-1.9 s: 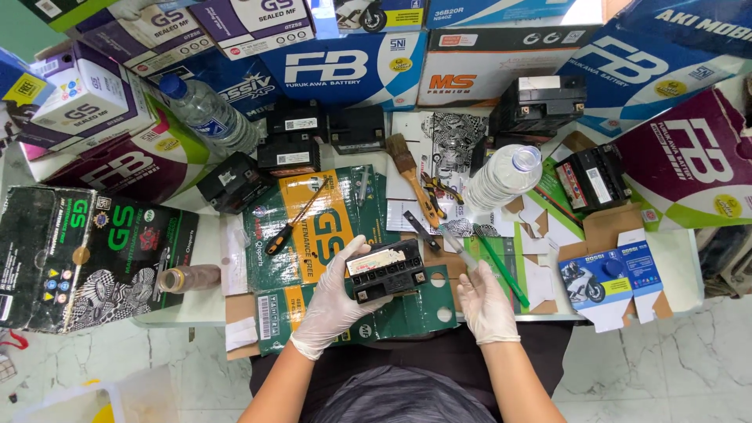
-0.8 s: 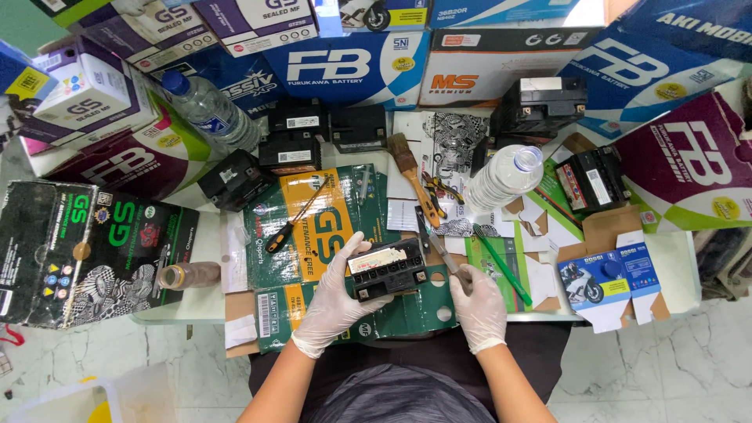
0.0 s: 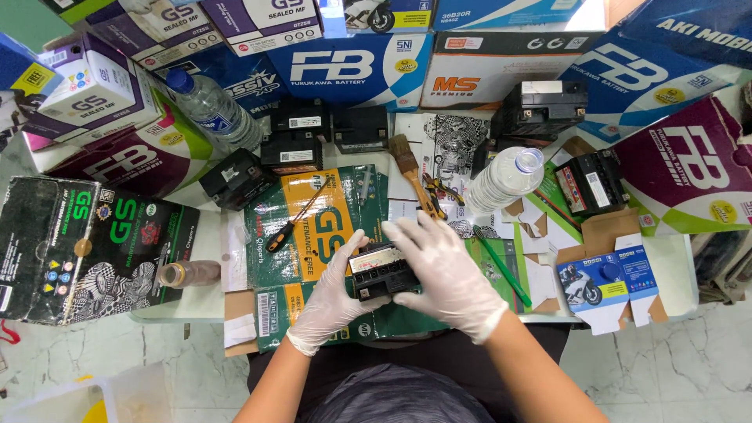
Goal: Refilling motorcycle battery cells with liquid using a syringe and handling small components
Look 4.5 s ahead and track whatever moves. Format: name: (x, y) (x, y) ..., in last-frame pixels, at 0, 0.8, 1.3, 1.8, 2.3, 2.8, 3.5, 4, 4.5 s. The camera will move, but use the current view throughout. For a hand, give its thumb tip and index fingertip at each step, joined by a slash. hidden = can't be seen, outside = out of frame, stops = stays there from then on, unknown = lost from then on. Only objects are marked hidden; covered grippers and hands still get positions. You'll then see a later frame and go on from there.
black motorcycle battery with open cells and worn label: (385, 271) (390, 268) (403, 263) (410, 261) (418, 253) (428, 268) (433, 265) (440, 266) (450, 270)
left hand: (390, 307)/(362, 234) (358, 299)/(344, 228) (369, 215)/(360, 182) (380, 172)/(375, 138) (382, 277)/(399, 211) (434, 286)/(431, 237) (431, 295)/(420, 235) (441, 297)/(430, 237) (451, 301)/(442, 241)
right hand: (396, 304)/(384, 225) (393, 295)/(388, 243) (401, 294)/(405, 235) (402, 285)/(415, 230) (410, 278)/(424, 223) (424, 290)/(422, 237) (597, 145)/(612, 104) (543, 134)/(551, 68) (536, 135)/(547, 99)

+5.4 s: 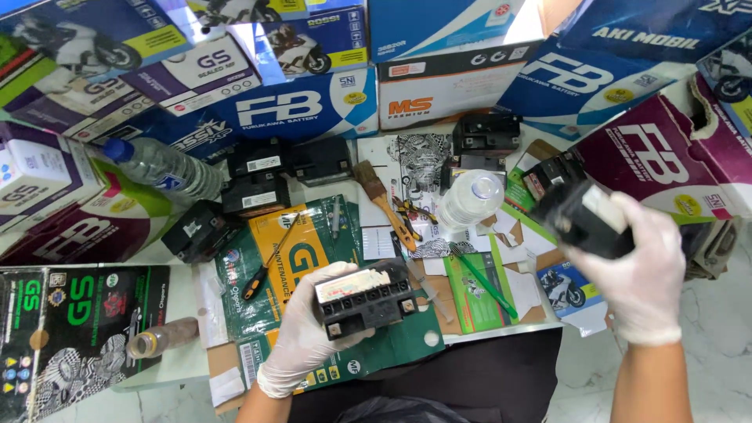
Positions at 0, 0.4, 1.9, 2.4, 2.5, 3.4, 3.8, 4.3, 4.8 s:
black motorcycle battery with open cells and worn label: (364, 298) (326, 296) (346, 318) (356, 323) (357, 320) stops
black battery with plain white label: (584, 219) (491, 298) hidden hidden hidden hidden hidden hidden hidden
left hand: (372, 332)/(346, 267) (339, 331)/(303, 266) (340, 364)/(320, 289) (356, 359)/(344, 291) (353, 355)/(341, 291) (349, 337)/(339, 274) (350, 340)/(341, 280) (353, 338)/(342, 282) (355, 344)/(341, 278)
right hand: (565, 246)/(613, 199) (488, 328)/(505, 270) (374, 345)/(384, 253) (373, 344)/(372, 282) (374, 339)/(375, 278) (382, 334)/(378, 273) (385, 331)/(378, 274) (380, 332)/(376, 275) (440, 294)/(441, 264)

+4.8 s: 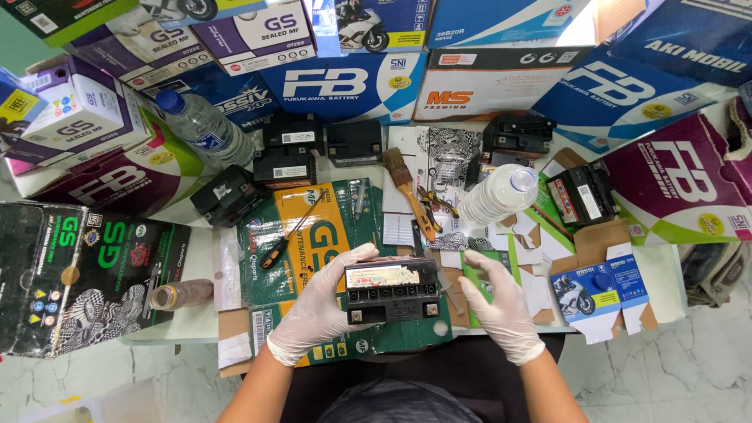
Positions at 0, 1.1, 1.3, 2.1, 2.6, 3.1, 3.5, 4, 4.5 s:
clear syringe with green needle hub: hidden (487, 299) (494, 303) (484, 343) (482, 370) (486, 369) (496, 360) (502, 355) (507, 353)
left hand: (383, 317)/(374, 253) (392, 328)/(374, 248) (398, 314)/(383, 247) (388, 306)/(382, 260) stops
right hand: (463, 282)/(466, 255) (474, 324)/(464, 314) (494, 343)/(481, 338) outside/(497, 387) outside/(498, 398) outside/(500, 395) outside/(497, 372) outside/(509, 360) (625, 412)/(506, 342)

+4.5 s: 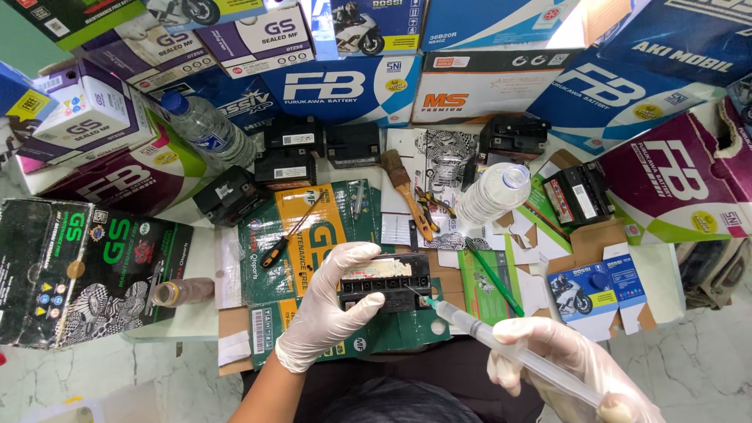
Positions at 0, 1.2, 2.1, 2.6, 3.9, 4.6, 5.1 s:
clear syringe with green needle hub: (491, 337) (477, 324) (470, 317) (469, 317) (473, 321) stops
left hand: (381, 297)/(378, 253) (390, 321)/(373, 258) (378, 302)/(362, 237) (375, 301)/(370, 254) (378, 305)/(366, 261) stops
right hand: (599, 387)/(492, 329) (573, 365)/(469, 310) (554, 350)/(461, 303) (553, 349)/(461, 305) (553, 352)/(461, 310) (560, 360)/(468, 312) (555, 357)/(471, 314)

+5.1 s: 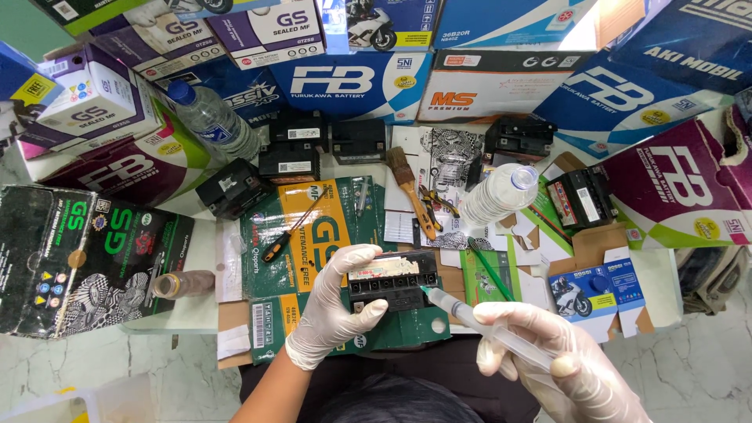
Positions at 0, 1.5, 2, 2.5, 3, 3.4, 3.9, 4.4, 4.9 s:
black motorcycle battery with open cells and worn label: (392, 281) (392, 282) (392, 281) (392, 281) (392, 282) (391, 282) (392, 282) (394, 283) (411, 279)
clear syringe with green needle hub: (483, 322) (483, 316) (481, 316) (481, 315) (478, 312) (473, 309) (475, 305) (514, 312) (589, 268)
left hand: (384, 304)/(373, 255) (384, 304)/(373, 253) (383, 303)/(372, 254) (383, 304)/(372, 253) (383, 303)/(372, 253) (383, 304)/(372, 254) (383, 304)/(372, 253) (384, 304)/(366, 246) (414, 329)/(408, 279)
right hand: (567, 359)/(479, 313) (560, 344)/(481, 311) (553, 337)/(481, 307) (542, 334)/(481, 307) (534, 330)/(480, 305) (522, 322)/(482, 305) (480, 338)/(471, 290) (547, 340)/(531, 288) (594, 300)/(611, 271)

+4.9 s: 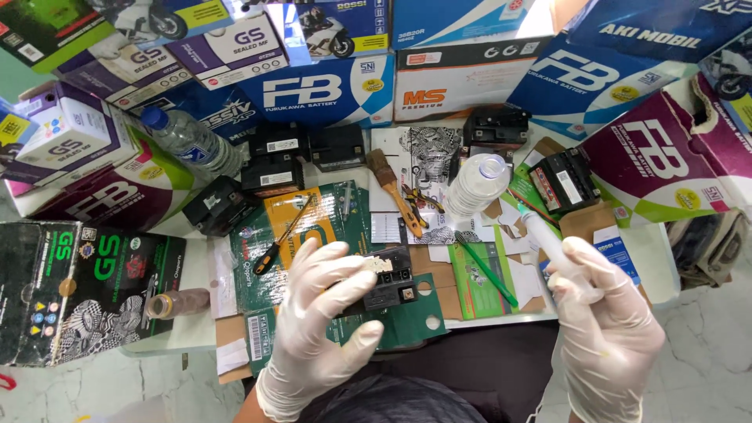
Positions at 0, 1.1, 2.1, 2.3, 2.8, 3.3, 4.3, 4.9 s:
clear syringe with green needle hub: (555, 250) (480, 218) (446, 228) (449, 233) (442, 236) (439, 231) (448, 235) (461, 244)
uncapped clear plastic bottle: (477, 186) (477, 186) (477, 186) (477, 186) (477, 186) (482, 183) (506, 236) (506, 254)
green plastic stick: (488, 273) (488, 273) (503, 262) (537, 233) (564, 247) stops
left hand: (378, 325)/(368, 276) (466, 267)/(460, 250) (431, 274)/(425, 258) (430, 284)/(423, 267) (424, 285)/(416, 266) (419, 281)/(412, 265) (428, 281)/(421, 267) (439, 287)/(431, 270)
right hand: (561, 281)/(576, 251) (532, 246)/(575, 214) (499, 263)/(497, 251) (533, 246)/(535, 242) (504, 226)/(537, 200) (456, 197)/(500, 157) (479, 240)/(530, 212) (477, 265)/(538, 225)

